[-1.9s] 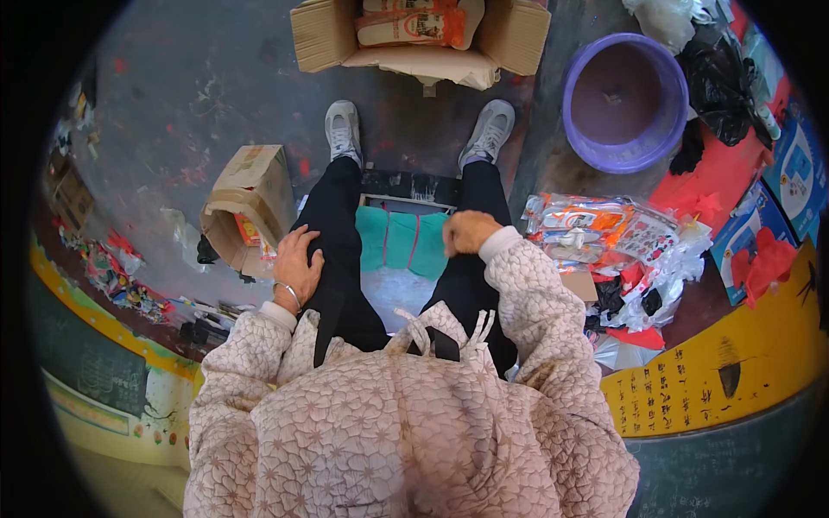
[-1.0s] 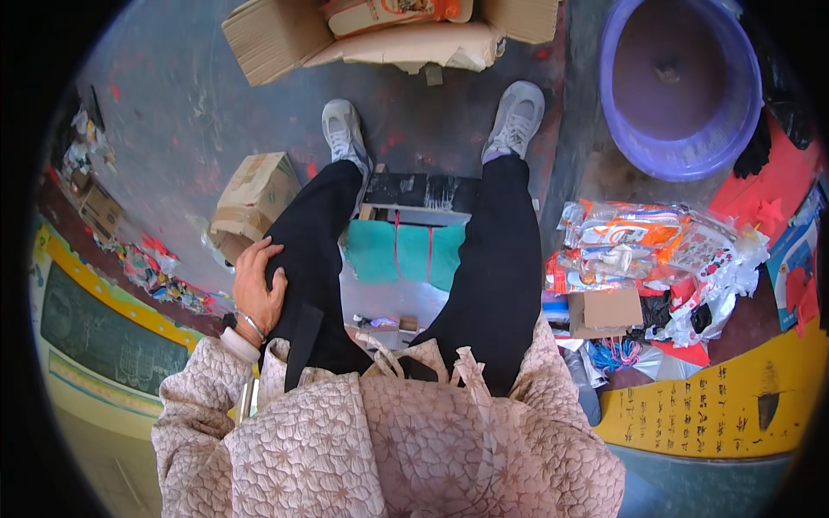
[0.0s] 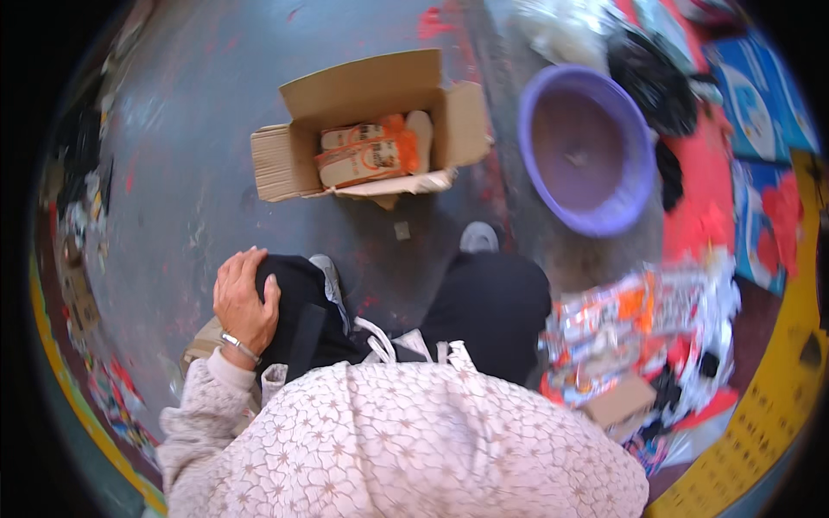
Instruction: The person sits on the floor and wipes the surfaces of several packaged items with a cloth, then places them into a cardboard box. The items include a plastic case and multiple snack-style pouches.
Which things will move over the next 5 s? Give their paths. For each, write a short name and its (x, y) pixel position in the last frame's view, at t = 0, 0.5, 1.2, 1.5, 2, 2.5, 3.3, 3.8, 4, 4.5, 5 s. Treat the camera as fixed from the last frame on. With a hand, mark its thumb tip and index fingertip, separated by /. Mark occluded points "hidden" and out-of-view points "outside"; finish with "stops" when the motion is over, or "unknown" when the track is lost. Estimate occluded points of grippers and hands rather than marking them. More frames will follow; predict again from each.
off-white wiping cloth: (596, 341) (596, 341) (596, 341) (596, 341) (600, 329) (591, 320) hidden hidden hidden hidden (461, 409)
packaged blue-edged white insoles: hidden (591, 319) (591, 319) (591, 319) (591, 319) (591, 319) (591, 319) (611, 312) (607, 322) (650, 361) (395, 257)
left hand: (268, 281)/(262, 256) (281, 256)/(272, 235) (266, 240)/(261, 230) (267, 251)/(262, 247) (261, 283)/(256, 278) (328, 268)/(327, 251) (334, 253)/(335, 240) (328, 255)/(328, 244) (326, 254)/(326, 242) (336, 256)/(345, 236) (222, 286)/(352, 228)
right hand: (487, 383)/(490, 382) (485, 354)/(487, 352) (472, 353)/(475, 351) (473, 351)/(476, 348) (611, 312)/(628, 306) (609, 301)/(614, 292) (592, 332)/(594, 334) (595, 319)/(598, 323) (599, 328)/(598, 326) (642, 376)/(650, 362) (438, 274)/(399, 226)

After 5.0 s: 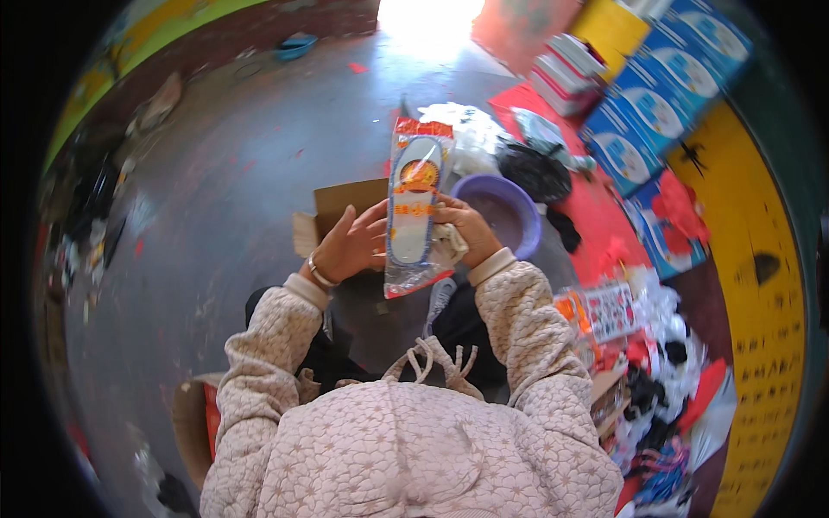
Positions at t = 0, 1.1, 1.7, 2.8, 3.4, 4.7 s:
off-white wiping cloth: (447, 245) (358, 262) (387, 195) (433, 194) (420, 219) (414, 226)
packaged blue-edged white insoles: (416, 205) (349, 229) (378, 257) (372, 270) (366, 253) (371, 253)
left hand: (352, 204)/(398, 205) (326, 208)/(362, 210) (375, 269)/(388, 244) (367, 277)/(375, 253) (360, 264)/(369, 239) (353, 261)/(374, 244)
right hand: (430, 209)/(417, 196) (353, 273)/(346, 265) (391, 192)/(386, 185) (427, 171)/(430, 171) (422, 180)/(405, 196) (400, 203)/(392, 175)

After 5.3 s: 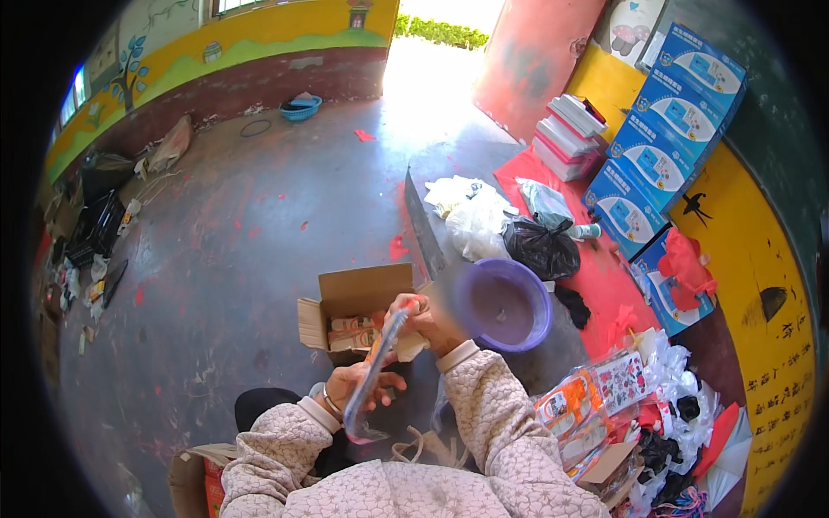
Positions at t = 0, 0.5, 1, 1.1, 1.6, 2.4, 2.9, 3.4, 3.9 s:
off-white wiping cloth: (409, 342) (423, 326) (409, 309) (370, 338) (412, 302) (395, 359) (377, 350) (387, 346) (393, 346)
packaged blue-edged white insoles: (374, 369) (390, 347) (391, 351) (390, 358) (353, 310) (332, 317) (329, 301) (328, 292) (332, 290)
left hand: (359, 370)/(395, 357) (376, 378)/(389, 335) (384, 379)/(389, 337) (380, 383)/(389, 346) (355, 328)/(352, 303) (328, 312)/(339, 294) (342, 329)/(347, 296) (354, 323)/(345, 290) (363, 340)/(351, 290)
right hand: (402, 318)/(395, 310) (409, 301)/(412, 302) (415, 290)/(418, 289) (370, 325)/(377, 319) (414, 289)/(418, 278) (389, 353)/(369, 316) (371, 330)/(375, 331) (373, 322)/(389, 331) (382, 317)/(396, 319)

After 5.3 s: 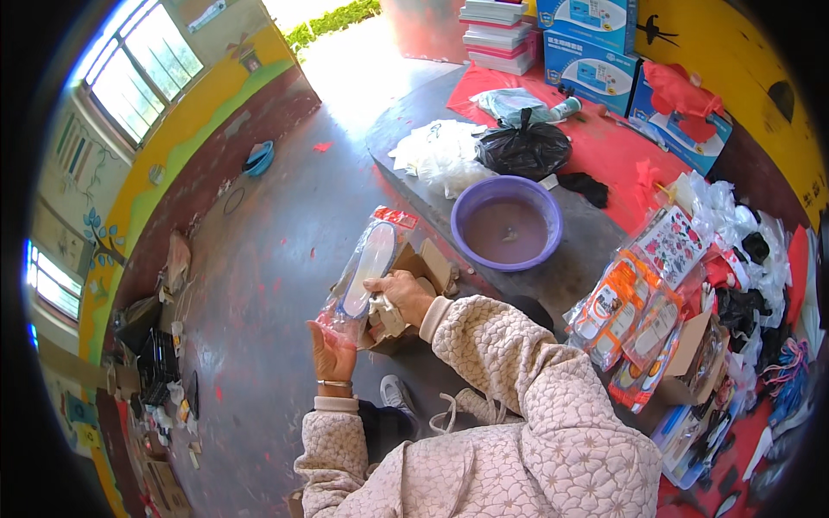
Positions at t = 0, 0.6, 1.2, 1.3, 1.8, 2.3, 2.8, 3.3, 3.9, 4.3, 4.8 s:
off-white wiping cloth: (385, 316) (409, 254) (440, 232) (415, 271) (398, 297) (376, 311) (418, 248) (407, 286) (385, 324) (387, 284) (397, 238)
packaged blue-edged white insoles: (368, 273) (354, 276) (326, 287) (322, 281) (363, 275) (346, 281) (318, 310) (329, 321) (318, 311) (321, 309) (354, 318)
left hand: (318, 317)/(333, 301) (339, 306)/(341, 289) (315, 327)/(313, 308) (312, 325)/(309, 306) (299, 317)/(317, 302) (345, 318)/(352, 303) (308, 323)/(316, 306) (319, 326)/(325, 311) (324, 319)/(329, 300) (329, 320)/(329, 293) (356, 339)/(349, 298)
right hand: (366, 280)/(365, 281) (390, 237)/(397, 243) (428, 210)/(430, 208) (400, 235)/(398, 234) (372, 264)/(372, 257) (359, 271)/(359, 262) (413, 214)/(409, 216) (380, 265)/(382, 258) (358, 318)/(363, 320) (371, 267)/(374, 271) (393, 218)/(394, 212)

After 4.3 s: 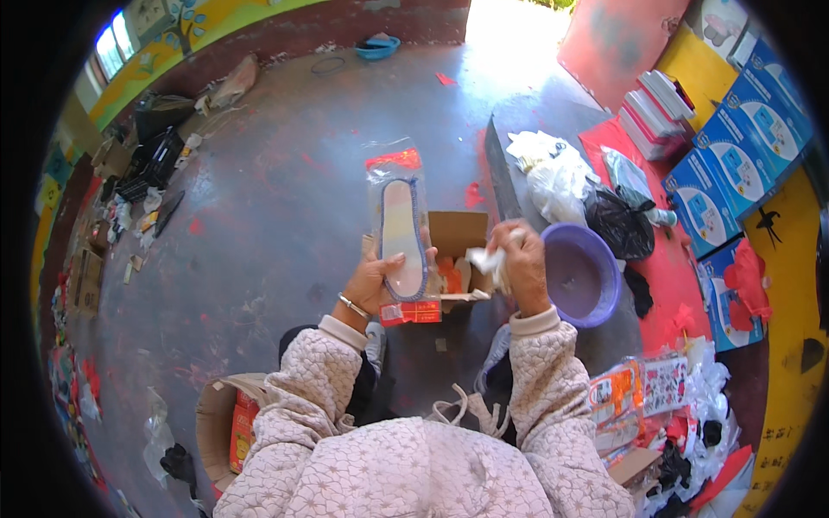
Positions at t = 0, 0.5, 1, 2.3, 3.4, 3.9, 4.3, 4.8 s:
off-white wiping cloth: (490, 264) (516, 228) (504, 218) (518, 254) (479, 282) (491, 262) (442, 296) (478, 282)
packaged blue-edged white insoles: (402, 237) (433, 271) (435, 274) (444, 232) (446, 236) (490, 205) (428, 234) (397, 223)
left hand: (407, 256)/(416, 227) (429, 296)/(436, 247) (421, 302)/(428, 246) (403, 252)/(409, 231) (390, 249)/(403, 232) (406, 251)/(412, 241) (404, 235)/(422, 229) (363, 228)/(379, 218)
right hand: (487, 239)/(484, 243) (527, 210)/(531, 205) (508, 209)/(511, 207) (530, 218)/(528, 226) (481, 232)/(470, 232) (514, 221)/(501, 220) (451, 246)/(438, 250) (481, 241)/(478, 224)

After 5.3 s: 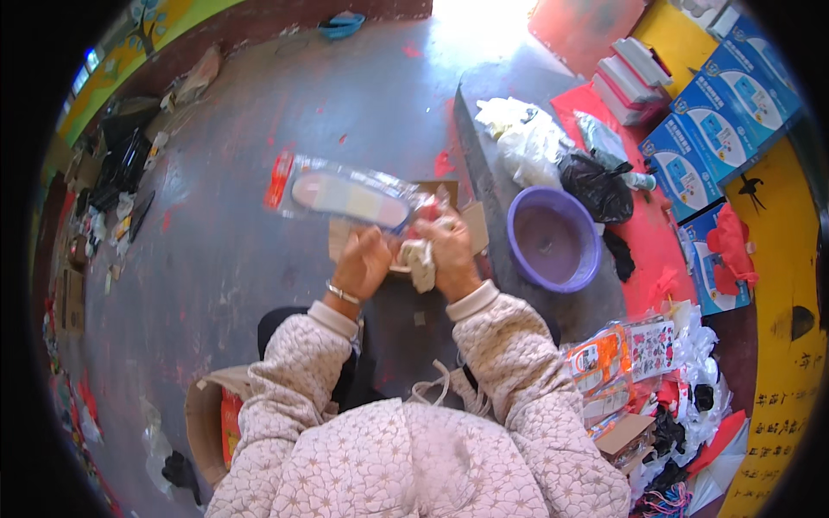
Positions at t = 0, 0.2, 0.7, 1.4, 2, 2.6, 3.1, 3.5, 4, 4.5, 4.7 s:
off-white wiping cloth: (418, 262) (409, 260) (397, 256) (381, 278) (437, 265) (436, 276) (427, 266) (414, 282) (453, 217) (435, 281) (436, 266)
packaged blue-edged white insoles: (354, 196) (343, 202) (307, 194) (312, 193) (347, 183) (398, 187) (413, 171) (399, 182) (416, 239) (424, 226) (422, 206)
left hand: (365, 225)/(373, 209) (373, 217)/(376, 199) (355, 206)/(350, 185) (371, 213)/(369, 193) (390, 256)/(394, 215) (385, 252)/(394, 228) (389, 235)/(395, 234) (391, 232)/(395, 228) (399, 270)/(404, 260) (384, 258)/(404, 263) (385, 243)/(412, 253)
right hand: (419, 221)/(421, 209) (402, 226)/(405, 215) (394, 237)/(392, 210) (375, 265)/(378, 210) (415, 239)/(417, 232) (411, 240)/(401, 236) (410, 231)/(405, 231) (399, 240)/(398, 247) (462, 200)/(461, 186) (423, 237)/(398, 221) (418, 224)/(413, 217)

